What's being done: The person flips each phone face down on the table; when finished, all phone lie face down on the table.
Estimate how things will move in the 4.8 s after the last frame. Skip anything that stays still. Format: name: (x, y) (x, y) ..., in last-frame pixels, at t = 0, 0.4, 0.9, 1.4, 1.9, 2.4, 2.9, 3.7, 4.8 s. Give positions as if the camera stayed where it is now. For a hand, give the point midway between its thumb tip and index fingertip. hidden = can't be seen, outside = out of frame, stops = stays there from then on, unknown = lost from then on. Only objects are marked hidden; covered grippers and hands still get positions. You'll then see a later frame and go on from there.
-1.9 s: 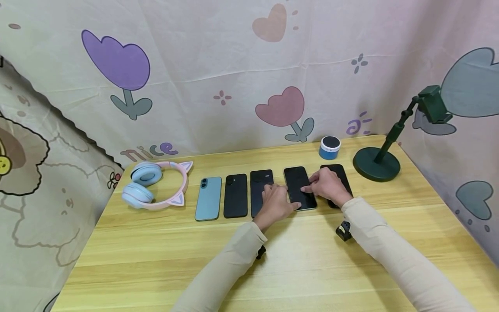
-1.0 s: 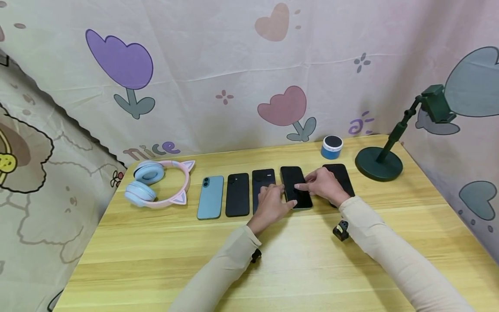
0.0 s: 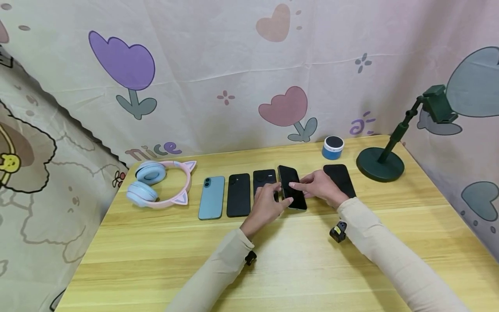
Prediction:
left hand: (283, 191) (283, 189) (284, 188) (288, 187) (292, 188) (294, 190) (292, 196) (293, 199) (314, 191)
right hand: (291, 184) (289, 185) (288, 184) (286, 181) (287, 180) (289, 179) (293, 179) (300, 186) (339, 179)

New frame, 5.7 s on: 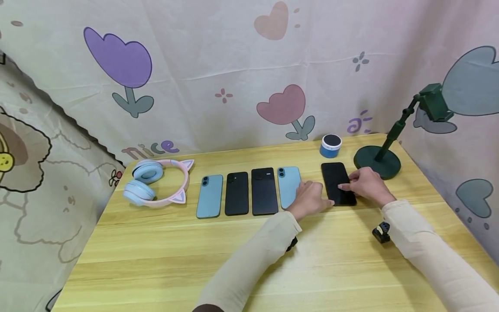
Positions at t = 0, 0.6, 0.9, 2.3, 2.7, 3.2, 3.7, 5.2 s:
black phone: (338, 184) (333, 184) (330, 183) (318, 181) (316, 181) (315, 181) (316, 181) (319, 185)
left hand: (324, 204) (326, 202) (323, 194) (310, 185) (311, 184) (312, 184) (316, 186) (321, 197)
right hand: (341, 184) (337, 183) (334, 182) (317, 179) (315, 178) (314, 177) (314, 177) (325, 182)

